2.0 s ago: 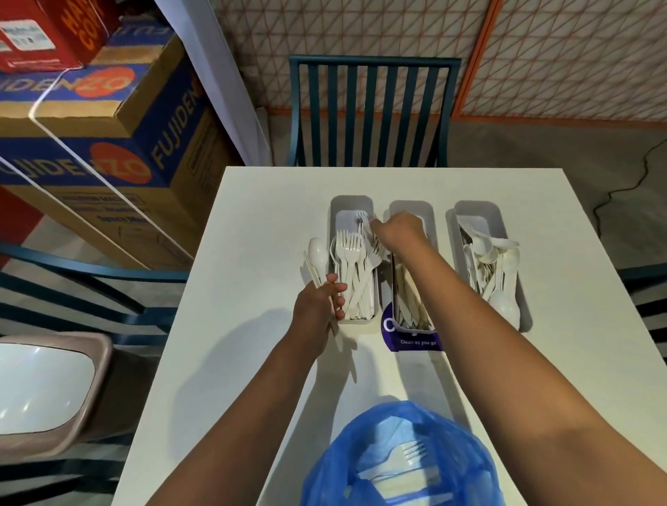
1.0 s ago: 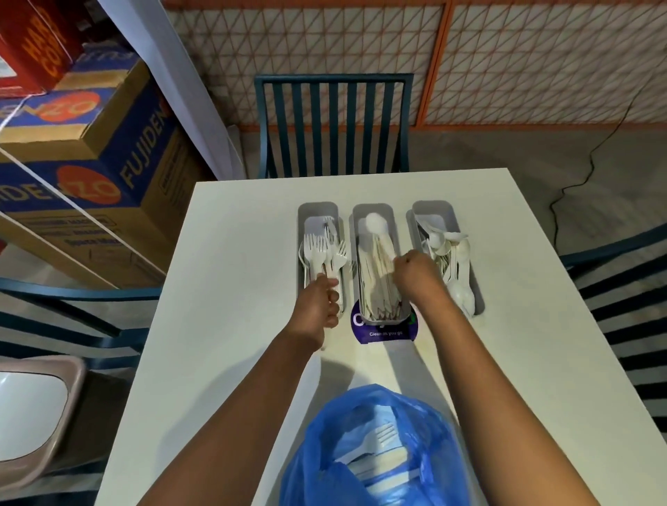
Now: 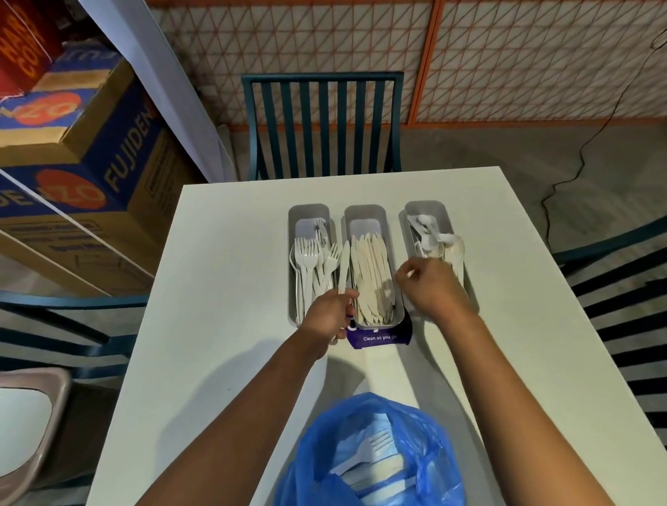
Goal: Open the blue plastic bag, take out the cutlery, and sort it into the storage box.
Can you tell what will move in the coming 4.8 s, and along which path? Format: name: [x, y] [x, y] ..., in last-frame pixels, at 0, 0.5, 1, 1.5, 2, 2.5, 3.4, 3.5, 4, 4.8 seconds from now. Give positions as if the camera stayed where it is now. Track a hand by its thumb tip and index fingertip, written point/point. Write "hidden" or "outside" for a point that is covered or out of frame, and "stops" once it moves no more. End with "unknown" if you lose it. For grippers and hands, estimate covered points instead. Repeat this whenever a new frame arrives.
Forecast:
blue plastic bag: [370, 454] [370, 454] [370, 454] [370, 454] [372, 496] [373, 488] [378, 483] [379, 483] [377, 467] [368, 456]
bunch of white plastic cutlery: [373, 466] [373, 466] [373, 466] [373, 466] [378, 462] [374, 457] [383, 460] [380, 450] [374, 452] [372, 452]
white plastic knife: [344, 273] [362, 284] hidden hidden hidden hidden hidden hidden hidden hidden
left hand: [345, 300]/[358, 301] [361, 304]/[367, 287] [382, 291]/[379, 273] [383, 436]/[391, 444] [366, 482]/[358, 423] [352, 461]/[355, 439] [373, 486]/[375, 451] [371, 484]/[377, 448] [359, 479]/[361, 465] [366, 470]/[363, 454]
right hand: [399, 269]/[395, 275] [386, 378]/[384, 365] [387, 375]/[384, 364] [397, 368]/[391, 365] [394, 435]/[404, 442] [399, 437]/[402, 437] [419, 429]/[419, 439] [410, 440]/[415, 440] [427, 429]/[418, 425] [400, 439]/[384, 419]

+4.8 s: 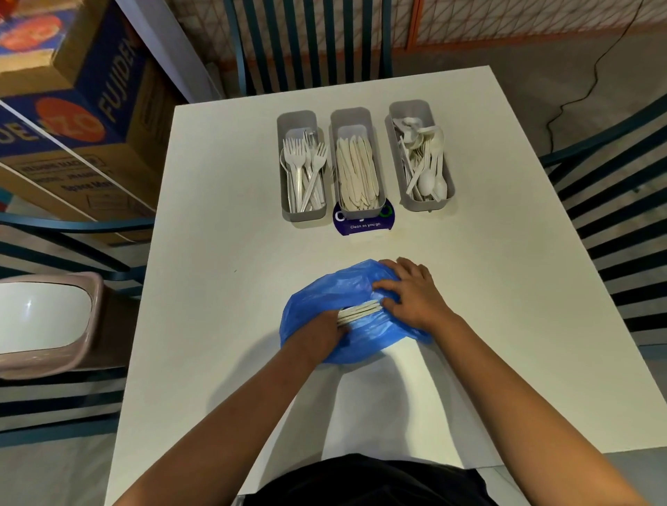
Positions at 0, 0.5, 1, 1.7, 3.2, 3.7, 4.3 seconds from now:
blue plastic bag: [354, 311] [347, 300] [340, 304] [329, 305] [348, 317] stops
bunch of white plastic cutlery: [359, 312] [345, 292] [346, 303] [335, 305] [311, 228] [306, 224] [312, 177]
white plastic spoon: hidden hidden hidden hidden [337, 262] [401, 183] [430, 109]
left hand: [351, 317]/[350, 310] [332, 302]/[337, 300] [336, 325]/[336, 328] [319, 324]/[317, 325] [319, 219]/[330, 219] [318, 207]/[322, 202] [325, 167]/[331, 166]
right hand: [381, 298]/[369, 286] [389, 280]/[385, 264] [354, 315]/[360, 259] [367, 273]/[372, 274] [333, 259]/[339, 256] [393, 209]/[399, 200] [447, 114]/[447, 128]

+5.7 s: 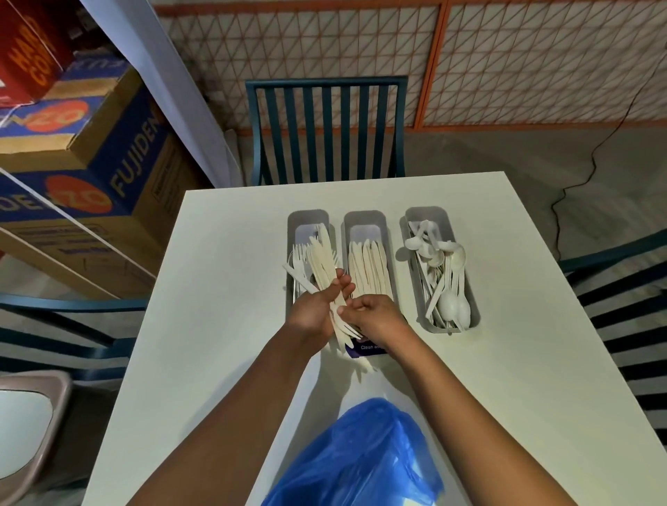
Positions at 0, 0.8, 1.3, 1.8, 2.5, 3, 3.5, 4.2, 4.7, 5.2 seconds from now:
bunch of white plastic cutlery: [329, 287] [281, 298] [272, 301] [270, 296] [299, 291] [322, 302] [322, 309] [325, 316] [322, 308] [302, 305]
white plastic fork: [318, 300] [355, 298] [316, 242] [304, 238] stops
white plastic knife: hidden hidden hidden hidden hidden [348, 273] [367, 286] hidden hidden hidden
left hand: [340, 283]/[348, 275] [292, 288]/[295, 280] [285, 296]/[288, 291] [282, 293]/[284, 286] [310, 290]/[313, 276] [329, 296]/[335, 288] [333, 303]/[336, 293] [346, 309]/[347, 299] [334, 300]/[339, 292] [316, 297]/[324, 284]
right hand: [336, 307]/[342, 310] [374, 303]/[367, 307] [330, 247]/[328, 250] [323, 242]/[326, 245] [316, 322]/[323, 325] [372, 317]/[366, 323] [367, 310]/[374, 316] [385, 312]/[385, 323] [337, 328]/[338, 340] [364, 301]/[357, 310]

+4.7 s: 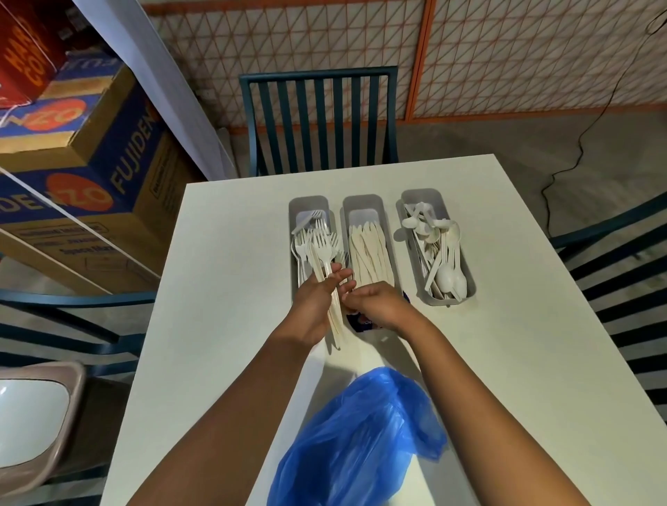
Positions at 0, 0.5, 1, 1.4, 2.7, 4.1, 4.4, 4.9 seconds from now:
blue plastic bag: [356, 438] [356, 438] [356, 438] [356, 438] [356, 438] [356, 438] [356, 438] [342, 466]
bunch of white plastic cutlery: [327, 282] [308, 281] [280, 273] [283, 277] [331, 270] hidden hidden hidden
white plastic fork: hidden [339, 244] [320, 214] [318, 218] hidden hidden hidden hidden
left hand: [338, 275]/[343, 266] [321, 272]/[328, 259] [290, 269]/[299, 264] [289, 262]/[299, 260] [329, 306]/[338, 293] [366, 292]/[365, 278] [364, 336]/[375, 326] [288, 489]/[288, 404]
right hand: [342, 300]/[344, 311] [367, 274]/[361, 281] [343, 223]/[340, 230] [334, 201]/[340, 223] [378, 290]/[385, 297] [413, 351]/[419, 321] [415, 353]/[421, 323] [391, 437]/[414, 411]

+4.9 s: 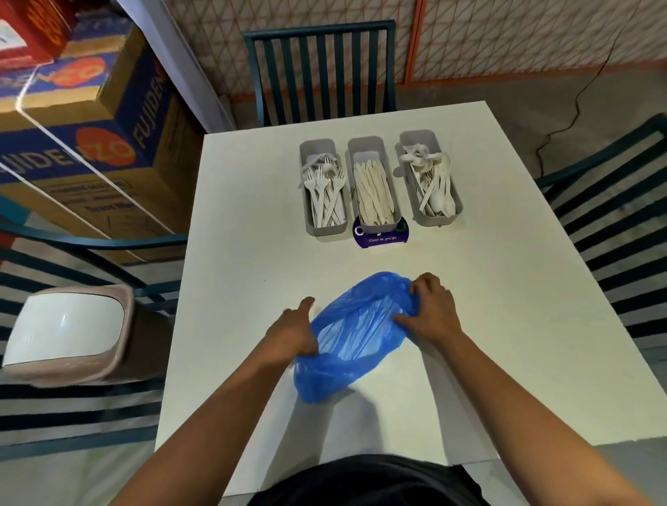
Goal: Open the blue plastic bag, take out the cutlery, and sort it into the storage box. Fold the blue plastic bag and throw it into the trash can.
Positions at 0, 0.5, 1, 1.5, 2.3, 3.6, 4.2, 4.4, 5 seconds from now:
blue plastic bag: [354, 332] [307, 320] [245, 326] [279, 327] [338, 324] [346, 319] [349, 316] [343, 312] [356, 277]
left hand: [313, 352]/[309, 299] [297, 325]/[300, 295] [286, 298]/[304, 296] [272, 283]/[297, 272] [222, 270]/[200, 258] [289, 265]/[280, 238] [327, 218]/[327, 217] [330, 221]/[329, 222] [281, 204]/[285, 207]
right hand: [392, 315]/[410, 300] [355, 294]/[364, 306] [315, 280]/[324, 258] [324, 291]/[329, 268] [376, 250]/[375, 256] [392, 247]/[394, 247] [370, 284]/[364, 229] [377, 256]/[362, 245] [443, 214]/[411, 226]

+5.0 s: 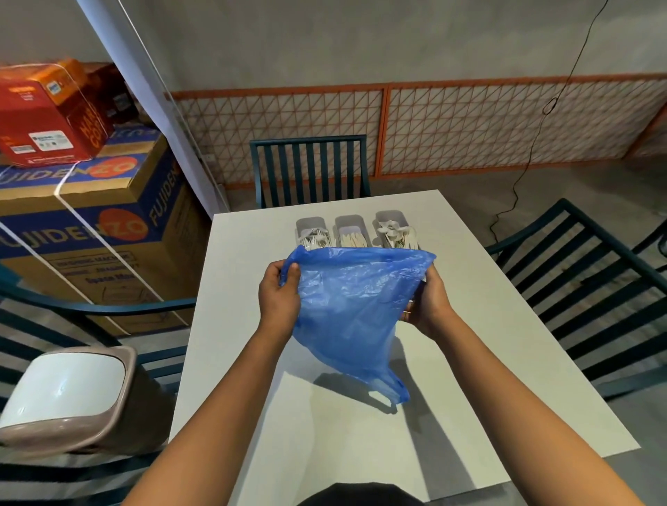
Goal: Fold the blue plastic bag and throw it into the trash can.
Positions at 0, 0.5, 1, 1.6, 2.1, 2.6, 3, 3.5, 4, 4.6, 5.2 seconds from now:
blue plastic bag: [352, 310] [347, 308] [348, 311] [342, 337] [348, 317] [348, 332] [344, 358] [355, 318] [348, 325] [339, 314] [337, 379]
left hand: [295, 258]/[297, 261] [297, 259]/[297, 261] [281, 264]/[282, 267] [330, 270]/[329, 272] [284, 262]/[294, 265] [291, 267]/[296, 263] [326, 278]/[334, 269] [303, 301]/[298, 302] [297, 301]/[290, 292] [279, 343]/[289, 333] [335, 360]/[325, 345]
right hand: [411, 264]/[390, 273] [383, 272]/[366, 278] [412, 275]/[403, 268] [356, 259]/[360, 238] [371, 242]/[363, 235] [428, 251]/[433, 244] [344, 280]/[340, 278] [387, 247]/[387, 257] [386, 281]/[383, 277] [396, 329]/[390, 320] [373, 342]/[379, 328]

